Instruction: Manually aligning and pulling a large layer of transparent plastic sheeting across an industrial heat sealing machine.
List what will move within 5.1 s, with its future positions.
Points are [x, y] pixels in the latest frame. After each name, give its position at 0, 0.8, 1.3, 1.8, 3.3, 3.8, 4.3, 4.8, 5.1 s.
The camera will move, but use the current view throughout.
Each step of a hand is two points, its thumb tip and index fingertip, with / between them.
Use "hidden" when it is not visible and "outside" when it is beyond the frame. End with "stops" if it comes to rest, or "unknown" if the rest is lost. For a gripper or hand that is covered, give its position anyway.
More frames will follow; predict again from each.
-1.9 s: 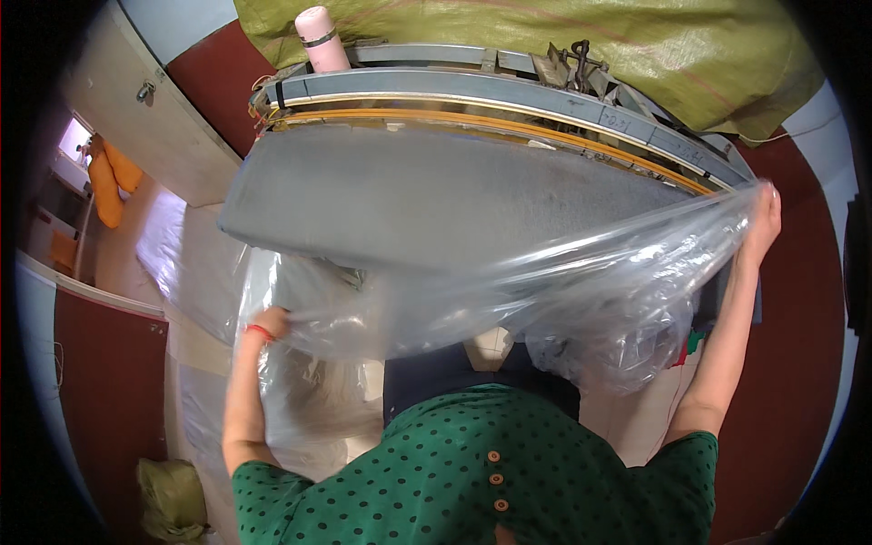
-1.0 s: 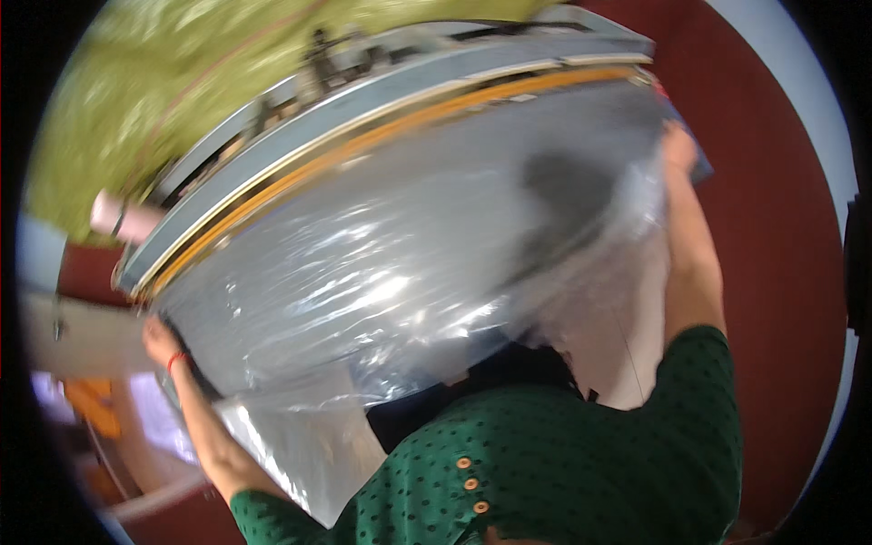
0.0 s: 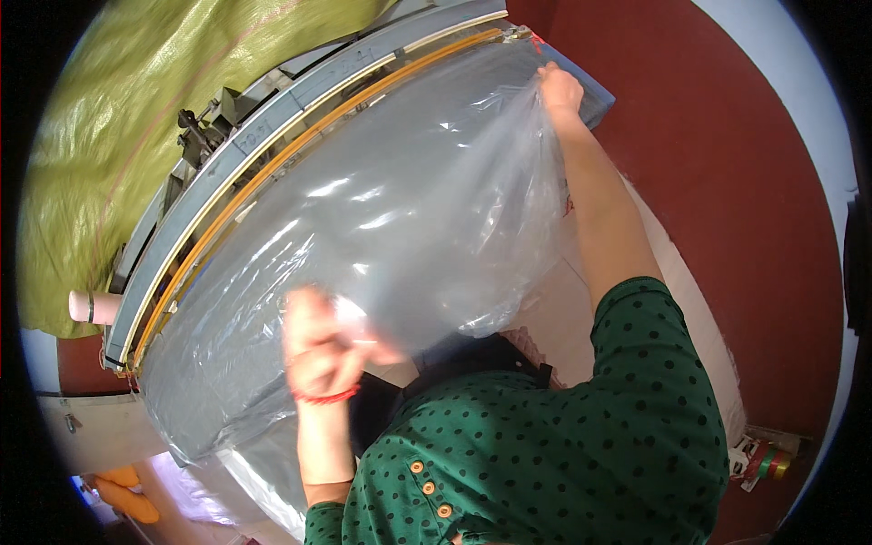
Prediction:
transparent plastic sheet: [381, 259] [286, 345] [304, 324] [314, 328] [313, 264] [300, 294] [301, 344] [317, 333] [364, 293]
left hand: [330, 343]/[319, 306] [154, 483]/[150, 478] [193, 429]/[185, 423] [243, 391]/[214, 369] [144, 349]/[150, 353] [144, 359]/[143, 359] [230, 412]/[200, 393] [176, 399]/[166, 388] [256, 443]/[222, 427]
right hand: [541, 69]/[549, 74] [544, 66]/[555, 70] [546, 68]/[557, 70] [548, 65]/[559, 69] [475, 42]/[479, 44] [306, 91]/[307, 77] [414, 116]/[424, 115] [511, 87]/[524, 89] [515, 85]/[528, 86]

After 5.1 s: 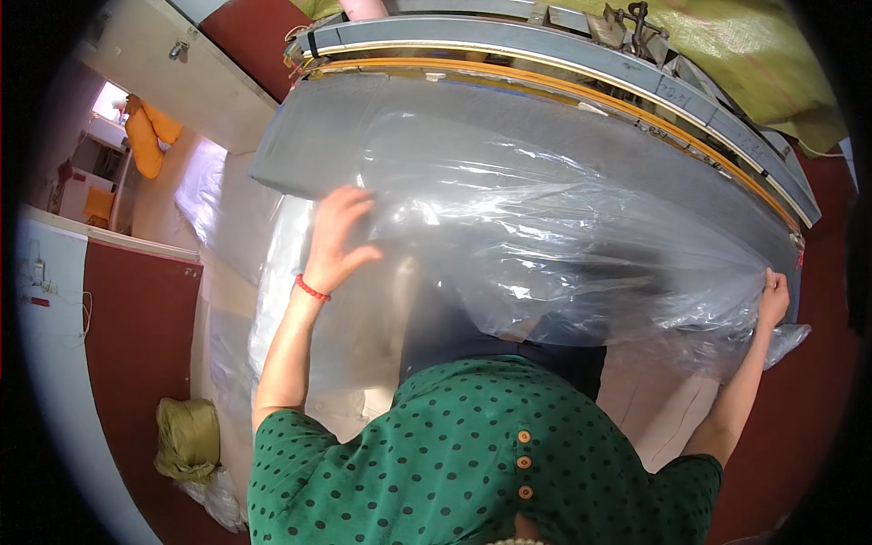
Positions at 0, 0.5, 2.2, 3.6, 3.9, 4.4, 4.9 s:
transparent plastic sheet: [545, 245] [550, 236] [598, 203] [480, 329] [486, 346] [550, 328] [648, 508]
left hand: [385, 249]/[371, 203] [368, 143]/[363, 145] [347, 75]/[351, 77] [535, 311]/[543, 296] [527, 293]/[535, 280] [484, 285]/[494, 277] [447, 273]/[451, 267]
right hand: [771, 269]/[773, 278] [774, 271]/[775, 283] [783, 202]/[781, 201] [633, 489]/[636, 485] [614, 497]/[617, 494] [610, 533]/[613, 530] [645, 544]/[649, 542]

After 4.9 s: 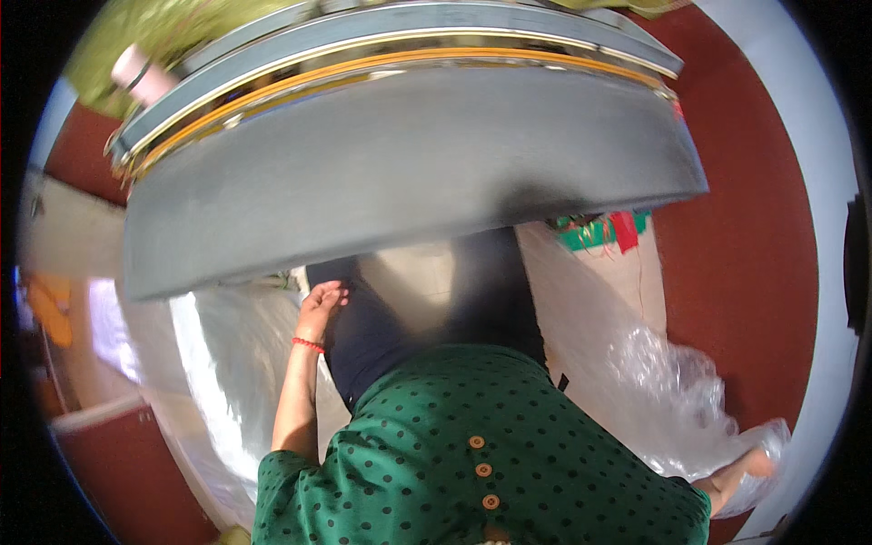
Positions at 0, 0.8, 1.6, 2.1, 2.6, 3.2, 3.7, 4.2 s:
transparent plastic sheet: [232, 381] [214, 369] [200, 394] [233, 364] [329, 225] [381, 167] [418, 182] [353, 219]
left hand: [337, 291]/[340, 283] [211, 358]/[209, 353] [327, 332]/[308, 318] [116, 280]/[118, 273] [76, 257]/[76, 250] [171, 191]/[156, 185] [137, 204]/[124, 198] [217, 418]/[197, 419]
right hand: [681, 427]/[683, 423] [478, 259]/[472, 242] [338, 314]/[348, 303] [503, 293]/[500, 286] [695, 171]/[691, 164] [680, 82]/[687, 68] [629, 154]/[648, 135] [607, 79]/[617, 63]

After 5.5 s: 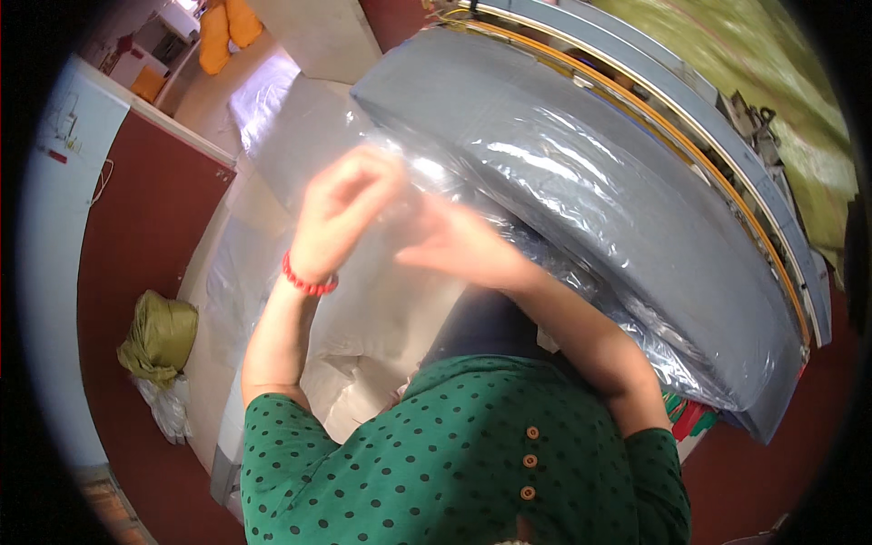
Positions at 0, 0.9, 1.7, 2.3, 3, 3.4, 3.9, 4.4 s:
transparent plastic sheet: [354, 266] [383, 256] [569, 287] [660, 319] [623, 311] [635, 316] [658, 328] [620, 289]
left hand: [386, 188]/[392, 193] [364, 247]/[360, 248] [425, 49]/[431, 49] [529, 84]/[531, 88] [492, 74]/[492, 78] [495, 80]/[494, 83] [480, 74]/[480, 79] [475, 79]/[471, 86]
right hand: [405, 258]/[398, 208] [504, 253]/[504, 258] [692, 385]/[701, 386] [773, 433]/[768, 434] [706, 411]/[708, 409] [729, 419]/[724, 418] [751, 424]/[744, 423] [754, 333]/[759, 330]

